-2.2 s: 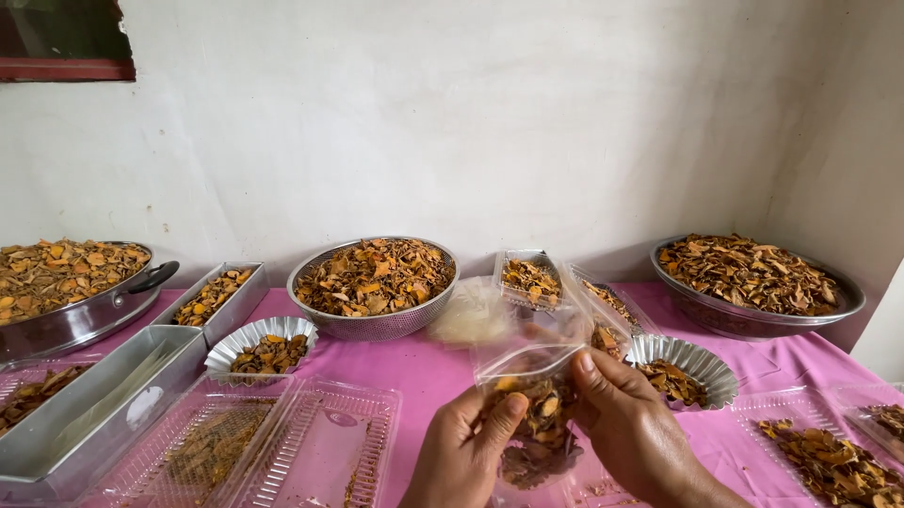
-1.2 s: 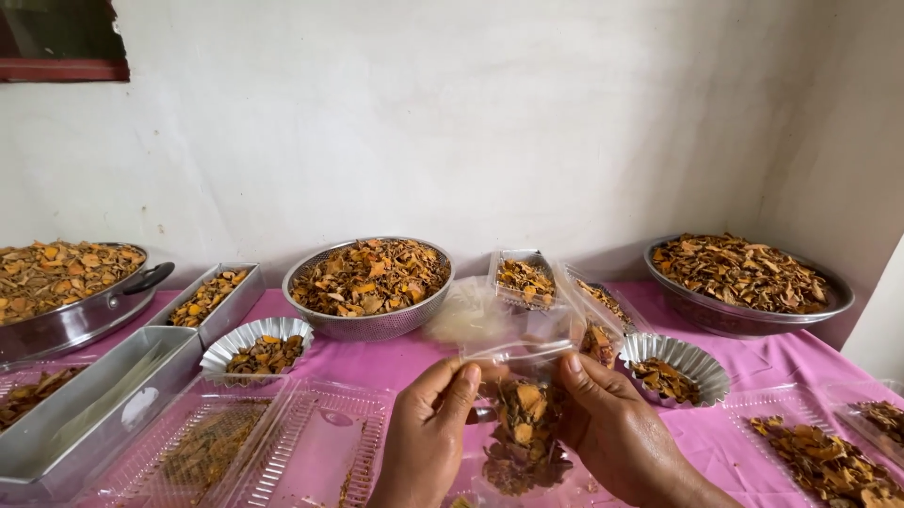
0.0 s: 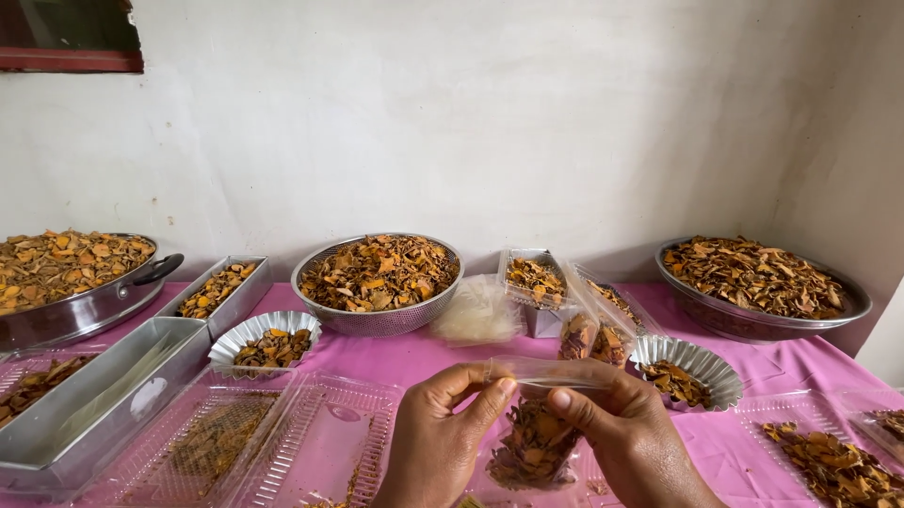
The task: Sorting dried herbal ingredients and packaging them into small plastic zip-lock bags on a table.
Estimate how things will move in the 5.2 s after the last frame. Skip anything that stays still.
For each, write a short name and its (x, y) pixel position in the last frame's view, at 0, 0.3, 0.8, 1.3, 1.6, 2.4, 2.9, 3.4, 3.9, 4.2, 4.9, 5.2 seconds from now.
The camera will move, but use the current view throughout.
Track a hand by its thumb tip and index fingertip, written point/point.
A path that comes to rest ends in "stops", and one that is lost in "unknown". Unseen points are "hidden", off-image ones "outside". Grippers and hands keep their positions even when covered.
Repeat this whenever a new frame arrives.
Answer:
small zip-lock bag of dried herbs: (537, 430) (543, 444) (536, 452) (523, 439) (518, 437) (527, 446) (524, 427) (521, 422) (525, 422) (530, 397) (520, 386) (528, 388)
left hand: (510, 389)/(515, 376) (516, 394)/(520, 387) (527, 402)/(531, 394) (515, 396)/(511, 384) (512, 393)/(508, 382) (520, 393)/(520, 395) (500, 376)/(515, 367) (494, 373)/(500, 359) (485, 369)/(492, 358) (498, 393)/(507, 372) (475, 378)/(489, 368) (484, 387)/(503, 371)
right hand: (557, 398)/(542, 373) (551, 393)/(546, 395) (540, 405)/(533, 401) (547, 398)/(525, 388) (544, 399)/(525, 386) (553, 393)/(526, 388) (571, 374)/(553, 364) (572, 371)/(551, 369) (577, 363)/(550, 359) (594, 346)/(566, 339) (558, 394)/(558, 400) (563, 399)/(551, 405)

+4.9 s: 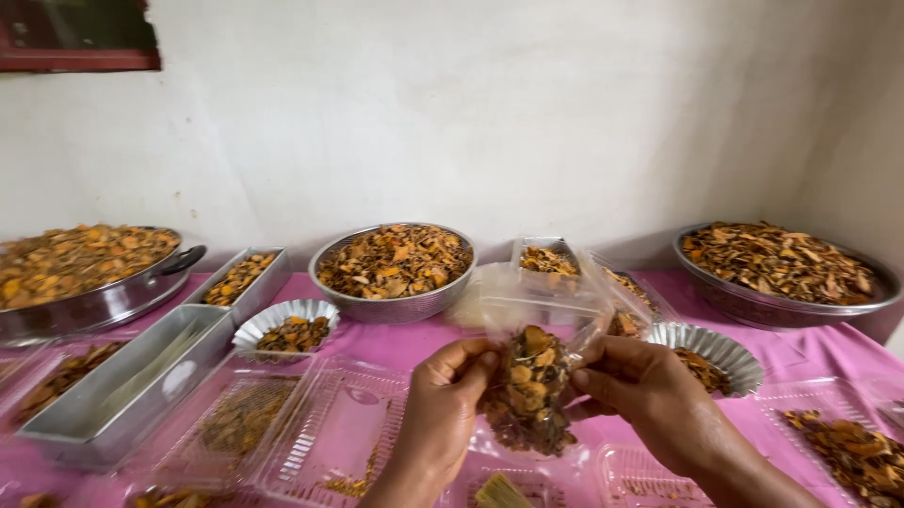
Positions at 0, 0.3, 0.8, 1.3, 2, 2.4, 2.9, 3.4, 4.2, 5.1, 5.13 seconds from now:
small zip-lock bag of dried herbs: (534, 370) (543, 371) (582, 340) (591, 327) (577, 326) (535, 345) (524, 349) (554, 379) (573, 436) (554, 417) (555, 417)
left hand: (490, 362)/(503, 352) (499, 370)/(517, 355) (555, 444)/(550, 370) (584, 460)/(584, 395) (569, 407)/(589, 409) (563, 437)/(572, 409) (533, 430)/(538, 449) (603, 495)/(582, 340) (562, 483)/(565, 375) (524, 450)/(539, 341) (524, 441)/(540, 341)
right hand: (572, 377)/(572, 383) (577, 382)/(565, 388) (615, 348)/(602, 347) (622, 336)/(616, 327) (562, 425)/(579, 330) (585, 416)/(573, 353) (571, 416)/(571, 363) (588, 394)/(564, 395) (572, 429)/(552, 430) (557, 438)/(556, 441) (560, 437)/(559, 442)

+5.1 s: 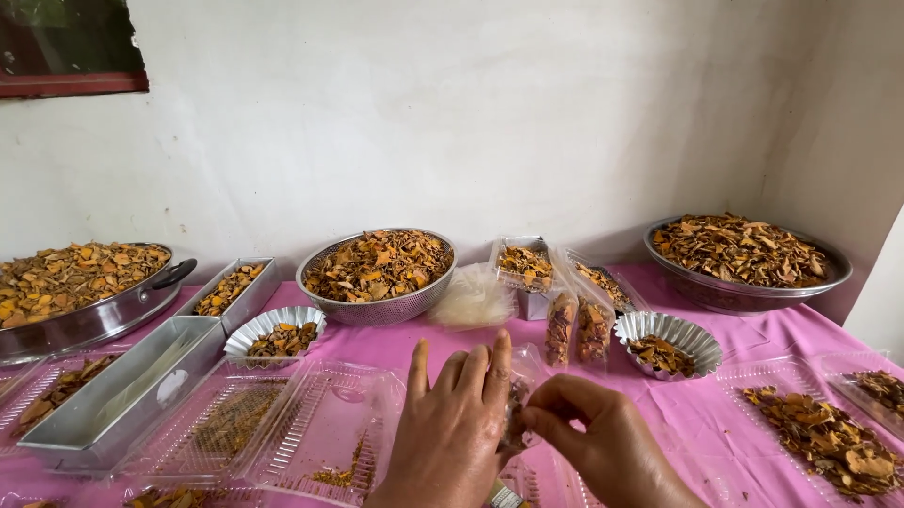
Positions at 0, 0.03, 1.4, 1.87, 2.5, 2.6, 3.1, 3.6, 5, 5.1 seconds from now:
small zip-lock bag of dried herbs: (518, 402) (519, 402) (503, 342) (499, 326) (498, 354) (487, 353) (527, 366) (581, 361) (537, 326) (531, 326)
left hand: (495, 435)/(502, 333) (494, 427)/(502, 333) (489, 376)/(425, 277) (459, 365)/(374, 298) (518, 411)/(488, 351) (532, 419)/(528, 402) (510, 418)/(518, 404) (527, 422)/(527, 411) (471, 389)/(487, 361) (454, 379)/(476, 354)
right hand: (520, 420)/(520, 423) (522, 419)/(522, 424) (560, 373)/(561, 375) (553, 379)/(558, 382) (559, 374)/(550, 384) (552, 386)/(539, 386) (546, 398)/(526, 387) (545, 421)/(539, 405) (562, 286)/(544, 270) (566, 279)/(543, 285)

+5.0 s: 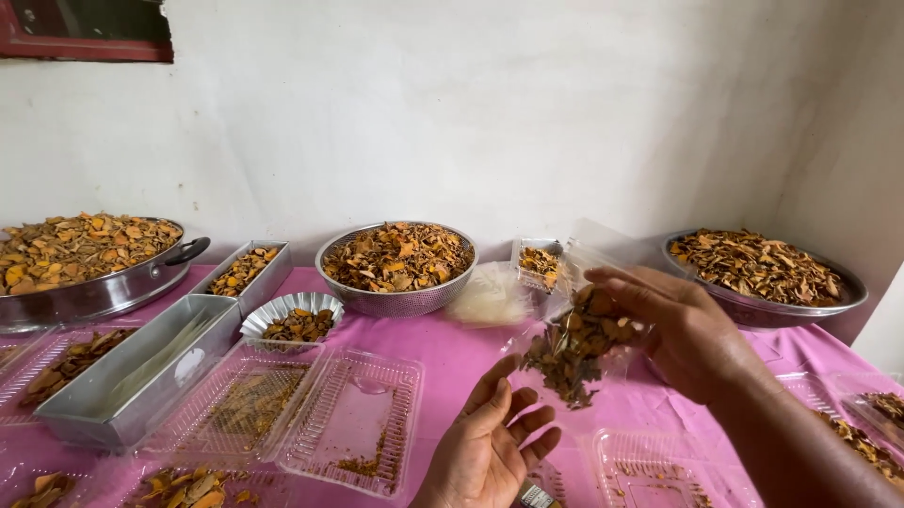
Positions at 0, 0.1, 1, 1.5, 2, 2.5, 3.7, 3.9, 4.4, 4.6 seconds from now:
small zip-lock bag of dried herbs: (582, 327) (574, 327) (551, 319) stops
paintbrush with yellow and black handle: (537, 498) (537, 498) (537, 498) (537, 498) (537, 498) (537, 498) (659, 460) (667, 455) (652, 465) (649, 465)
left hand: (507, 386)/(521, 359) (492, 375)/(511, 351) (460, 376)/(453, 354) (477, 380)/(471, 352) (529, 409)/(525, 408) (507, 429)/(542, 397) (444, 495)/(458, 474) (355, 482)/(389, 405) (263, 481)/(319, 443) (223, 480)/(301, 414)
right hand: (612, 288)/(588, 271) (614, 282)/(586, 287) (561, 281)/(559, 306) (551, 268)/(566, 248) (618, 458)/(591, 421) (582, 440)/(566, 422) (696, 495)/(667, 464) (702, 492)/(677, 454) (688, 504)/(664, 471) (679, 502)/(660, 471)

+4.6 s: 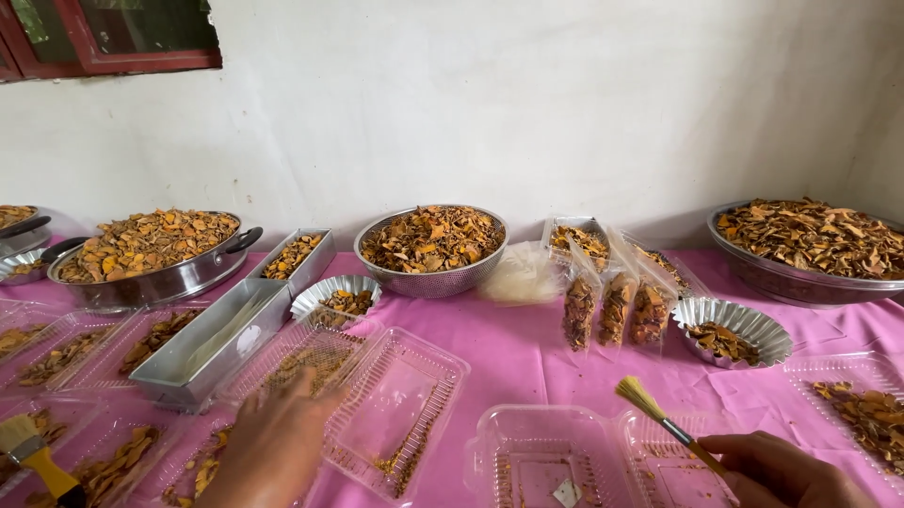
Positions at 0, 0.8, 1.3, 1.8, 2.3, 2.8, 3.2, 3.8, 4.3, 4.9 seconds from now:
clear shallow clamshell container with crumbs: (349, 384) (368, 383) (380, 379) (357, 373) (320, 353) (373, 206) (428, 222) stops
clear clamshell container of dried herbs: (270, 415) (270, 415) (270, 415) (270, 415) (270, 415) (270, 415) (270, 415) (270, 415) (270, 415) (328, 421)
left hand: (285, 433)/(348, 381) (322, 419)/(309, 372) (348, 427)/(337, 386) (300, 412)/(293, 372) (224, 403)/(227, 355) (325, 234)/(298, 216) (430, 242)/(401, 216) (368, 256)/(374, 241) (373, 399)/(357, 400) (404, 452)/(413, 410)
right hand: (717, 476)/(698, 445) (726, 473)/(705, 440) (732, 466)/(711, 436) stops

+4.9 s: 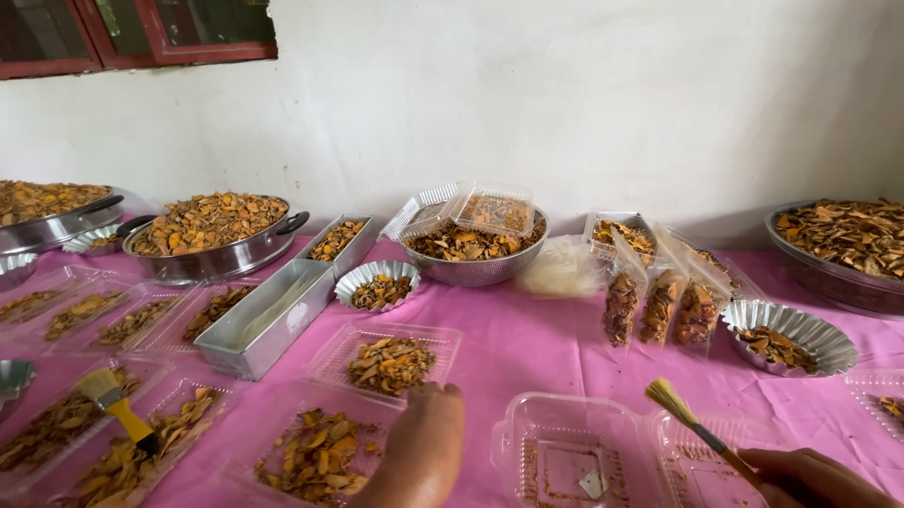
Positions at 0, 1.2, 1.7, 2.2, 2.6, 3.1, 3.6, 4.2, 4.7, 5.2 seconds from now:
paintbrush with yellow and black handle: (719, 447) hidden hidden (621, 464) (609, 438) (644, 395) (635, 462) (687, 430) (702, 420) (625, 411)
clear clamshell container of dried herbs: (364, 399) (400, 412) (395, 405) (399, 416) (393, 424) (414, 419) stops
clear clamshell container with white label: (651, 459) (651, 459) (655, 460) (661, 463) (666, 452) (677, 452) (693, 449) (724, 448) stops
left hand: (436, 435)/(445, 396) (402, 483)/(387, 429) outside/(400, 448) outside/(392, 465) outside/(381, 478) (455, 430)/(472, 402) (469, 424)/(490, 396) (472, 420)/(485, 403) (438, 395)/(481, 383) (460, 381)/(471, 365)

